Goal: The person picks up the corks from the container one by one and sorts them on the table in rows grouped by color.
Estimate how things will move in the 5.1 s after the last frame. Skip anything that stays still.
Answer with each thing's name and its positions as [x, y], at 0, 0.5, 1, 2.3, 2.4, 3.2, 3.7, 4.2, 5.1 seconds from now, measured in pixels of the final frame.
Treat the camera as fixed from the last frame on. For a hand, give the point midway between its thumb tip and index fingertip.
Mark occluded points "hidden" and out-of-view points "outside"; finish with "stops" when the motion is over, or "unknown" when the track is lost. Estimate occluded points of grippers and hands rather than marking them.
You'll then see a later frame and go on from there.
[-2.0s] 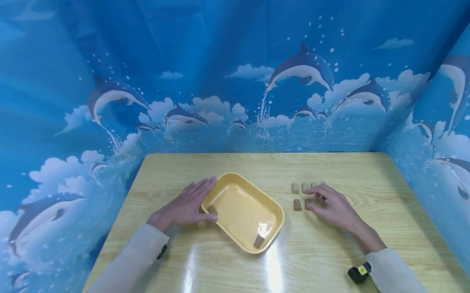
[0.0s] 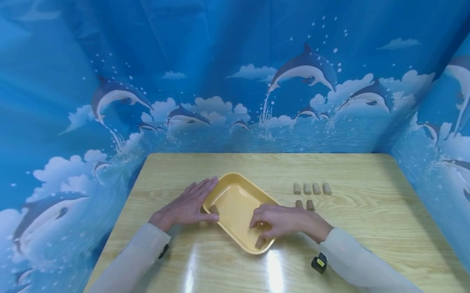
brown cork: [260, 243] [260, 243] [255, 237] [250, 226] [250, 225] [261, 213] [281, 202] [298, 199] [319, 200]
right hand: [254, 235] [255, 242] [252, 237] [248, 227] [249, 226] [260, 215] [280, 205] [296, 201] [318, 200]

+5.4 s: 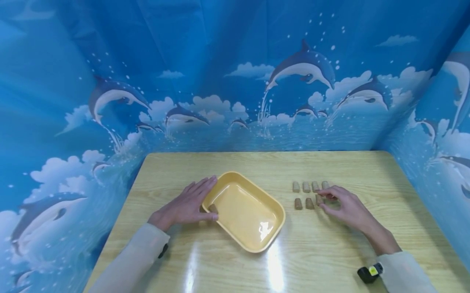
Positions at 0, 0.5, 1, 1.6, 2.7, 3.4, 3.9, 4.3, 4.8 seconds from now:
right hand: [319, 200] [320, 202] [319, 202] [319, 202] [300, 190] [260, 192] [237, 199] [225, 203] [218, 207]

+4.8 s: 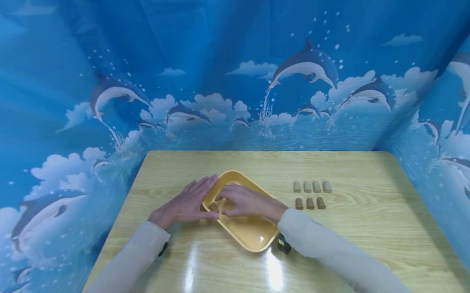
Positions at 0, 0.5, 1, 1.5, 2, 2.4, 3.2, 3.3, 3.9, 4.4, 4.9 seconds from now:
brown cork: [214, 208] [214, 208] [215, 208] [224, 213] [231, 221] [233, 218] [241, 213] [243, 212] [267, 201] [292, 194] [316, 193]
right hand: [219, 206] [211, 208] [216, 209] [222, 215] [226, 220] [232, 223] [240, 215] [243, 215] [265, 203] [291, 196] [314, 195]

